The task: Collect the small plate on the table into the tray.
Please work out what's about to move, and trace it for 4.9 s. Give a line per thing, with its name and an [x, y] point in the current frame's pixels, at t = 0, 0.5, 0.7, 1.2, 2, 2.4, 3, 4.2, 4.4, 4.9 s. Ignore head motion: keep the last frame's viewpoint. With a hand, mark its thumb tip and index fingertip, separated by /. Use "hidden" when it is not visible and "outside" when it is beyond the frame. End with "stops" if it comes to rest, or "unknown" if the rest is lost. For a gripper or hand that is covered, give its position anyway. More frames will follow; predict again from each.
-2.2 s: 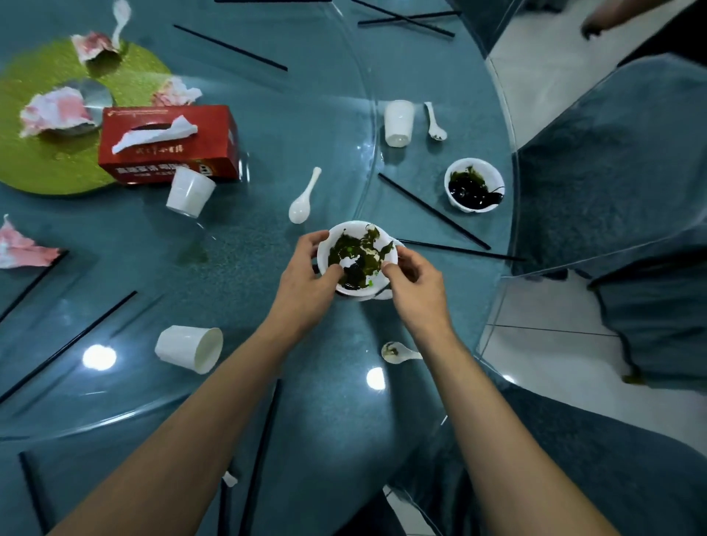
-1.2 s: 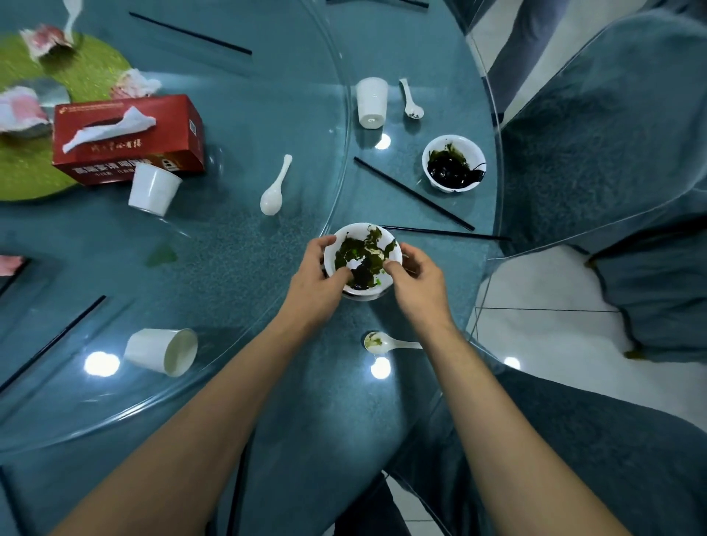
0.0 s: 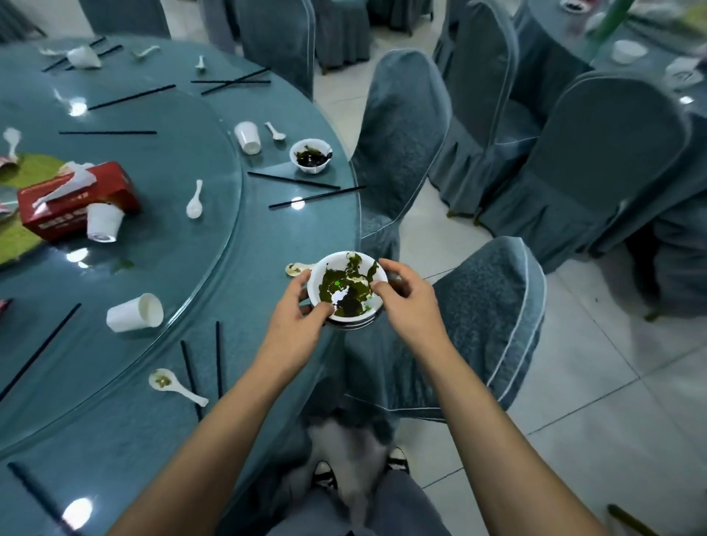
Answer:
stack of small white dishes with green leftovers: [347, 286] [474, 289] [530, 289] [566, 264] [515, 175] [487, 148] [482, 119] [383, 95] [371, 95] [340, 109]
left hand: [329, 308]/[324, 273] [475, 309]/[442, 273] [545, 312]/[494, 274] [563, 281]/[552, 248] [512, 184]/[495, 160] [490, 154]/[466, 138] [488, 125]/[462, 117] [390, 104]/[371, 95] [382, 104]/[363, 95] [351, 104]/[329, 112]
right hand: [377, 284]/[377, 262] [499, 283]/[493, 261] [554, 282]/[544, 261] [586, 257]/[576, 238] [532, 166]/[522, 155] [501, 139]/[492, 129] [487, 109]/[478, 100] [384, 84]/[376, 82] [370, 87]/[363, 86] [341, 106]/[331, 103]

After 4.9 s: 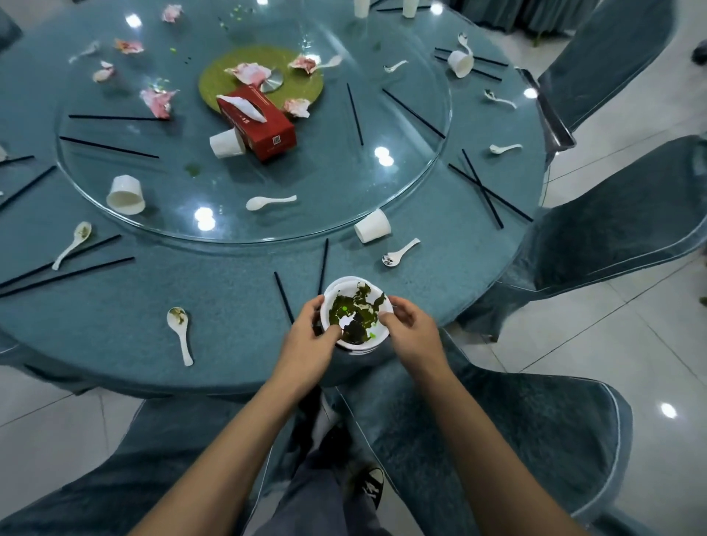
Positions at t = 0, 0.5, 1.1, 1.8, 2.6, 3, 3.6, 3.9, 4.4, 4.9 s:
stack of small white dishes with green leftovers: [358, 315] [356, 288] [355, 292] [426, 295] [671, 422] outside outside outside outside outside
left hand: [343, 328]/[336, 298] [348, 296]/[341, 279] [346, 298]/[342, 277] [410, 296]/[411, 272] [650, 429]/[642, 384] outside outside outside outside outside
right hand: [381, 316]/[381, 301] [370, 291]/[367, 282] [369, 298]/[372, 282] [445, 306]/[455, 289] [695, 440]/outside outside outside outside outside outside

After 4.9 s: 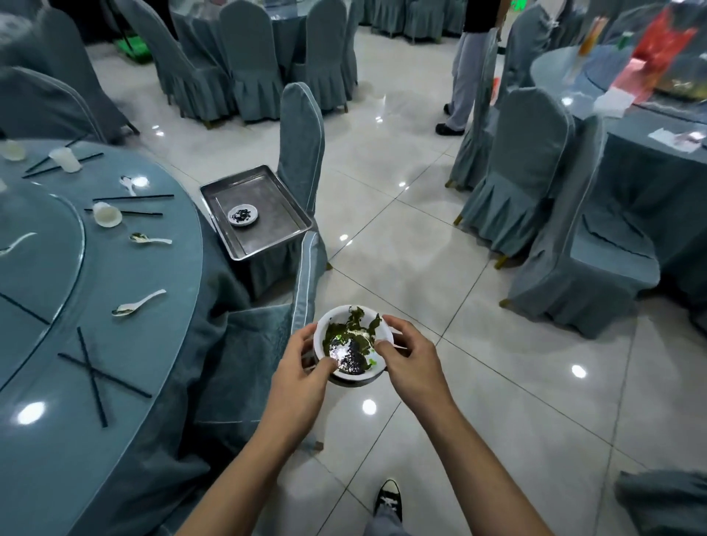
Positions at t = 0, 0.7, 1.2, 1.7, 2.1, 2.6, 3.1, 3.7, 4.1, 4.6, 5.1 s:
stack of small white dishes with green leftovers: [353, 343] [371, 245] [334, 183] [302, 163] [283, 153] [272, 143] [247, 151] [244, 180] [250, 210] [249, 222] [249, 226]
left hand: [336, 357]/[330, 322] [361, 251]/[355, 226] [324, 183]/[313, 164] [296, 162]/[285, 148] [280, 151]/[266, 140] [270, 138]/[256, 130] [242, 146]/[228, 141] [240, 179]/[229, 176] [246, 207]/[237, 208] [244, 215]/[238, 220] [245, 218]/[237, 224]
right hand: [381, 340]/[379, 315] [391, 238]/[387, 222] [349, 174]/[345, 163] [316, 154]/[310, 145] [294, 144]/[285, 136] [281, 131]/[271, 125] [253, 138]/[244, 133] [248, 168]/[240, 164] [254, 197]/[246, 197] [253, 213]/[244, 211] [252, 217]/[245, 217]

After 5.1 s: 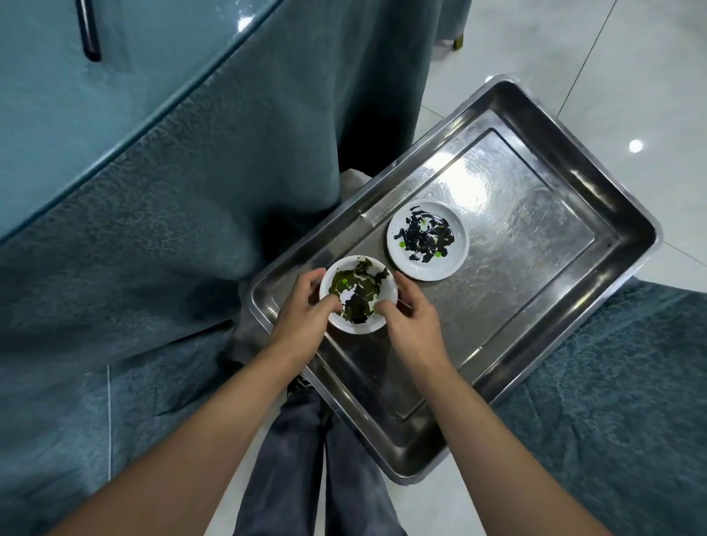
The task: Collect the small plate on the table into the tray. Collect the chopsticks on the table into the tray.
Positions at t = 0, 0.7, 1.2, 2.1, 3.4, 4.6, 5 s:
pair of black chopsticks: [87, 28] [87, 28] [87, 28] [87, 28] outside [137, 96] [105, 98]
left hand: [344, 303]/[335, 273] [322, 332]/[322, 278] outside outside outside outside outside
right hand: [378, 307]/[390, 273] [384, 314]/[383, 263] [280, 304]/[256, 171] outside outside outside outside

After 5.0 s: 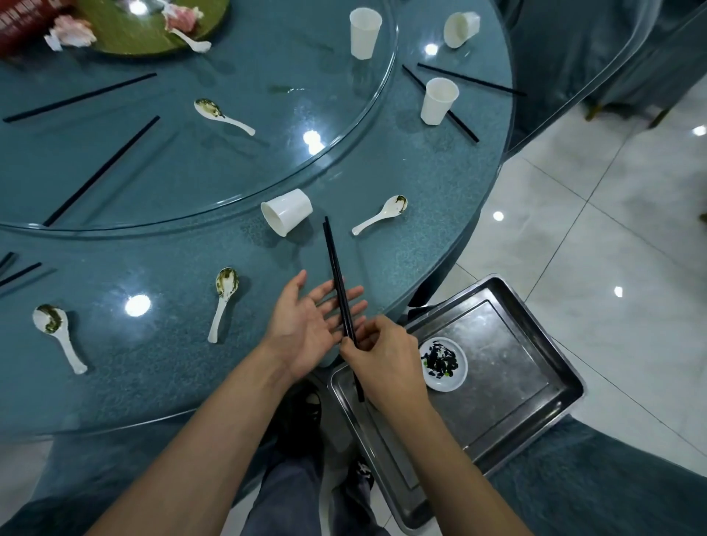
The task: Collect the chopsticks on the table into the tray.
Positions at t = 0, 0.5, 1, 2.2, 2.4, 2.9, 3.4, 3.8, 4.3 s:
pair of black chopsticks: [344, 307] [359, 333] [405, 420] outside outside outside outside outside outside
left hand: [309, 273]/[344, 286] [334, 304]/[367, 308] [395, 408]/[435, 412] outside outside outside outside outside outside
right hand: [344, 339]/[358, 342] [381, 366]/[393, 371] [505, 443]/[502, 426] outside outside outside outside outside outside

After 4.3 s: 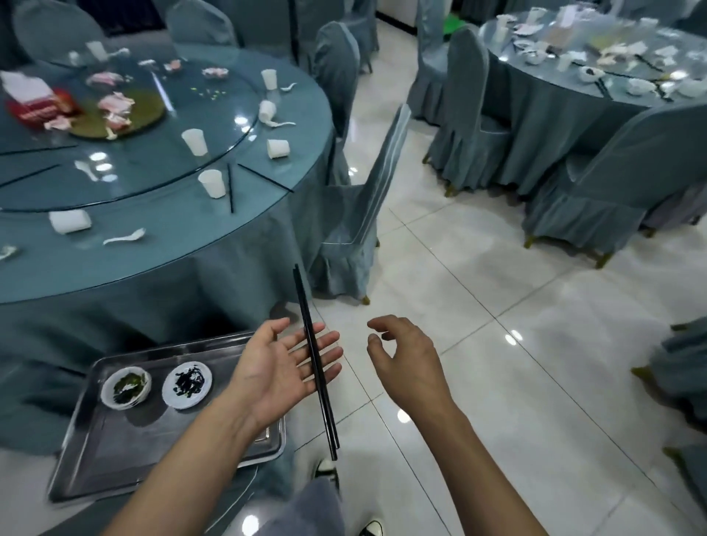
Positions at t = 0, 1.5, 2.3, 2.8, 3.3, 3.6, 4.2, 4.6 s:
pair of black chopsticks: [316, 361] [249, 185] [229, 175] [215, 187] [209, 193] [208, 196] [223, 185] [229, 169]
pair of black chopsticks: [247, 182] [247, 182] [241, 182] [243, 197] [238, 202] [237, 200] [256, 203] [261, 187]
left hand: [291, 321]/[322, 328] [228, 169]/[247, 173] [210, 164]/[227, 169] [196, 178]/[214, 181] [192, 182]/[208, 190] [191, 187]/[207, 192] [206, 176]/[222, 179] [214, 159]/[227, 162]
right hand: [370, 332]/[366, 321] [274, 157]/[271, 157] [263, 165]/[261, 162] [252, 180]/[254, 173] [221, 189]/[241, 180] [233, 189]/[241, 180] [257, 185]/[264, 187] [252, 164]/[254, 163]

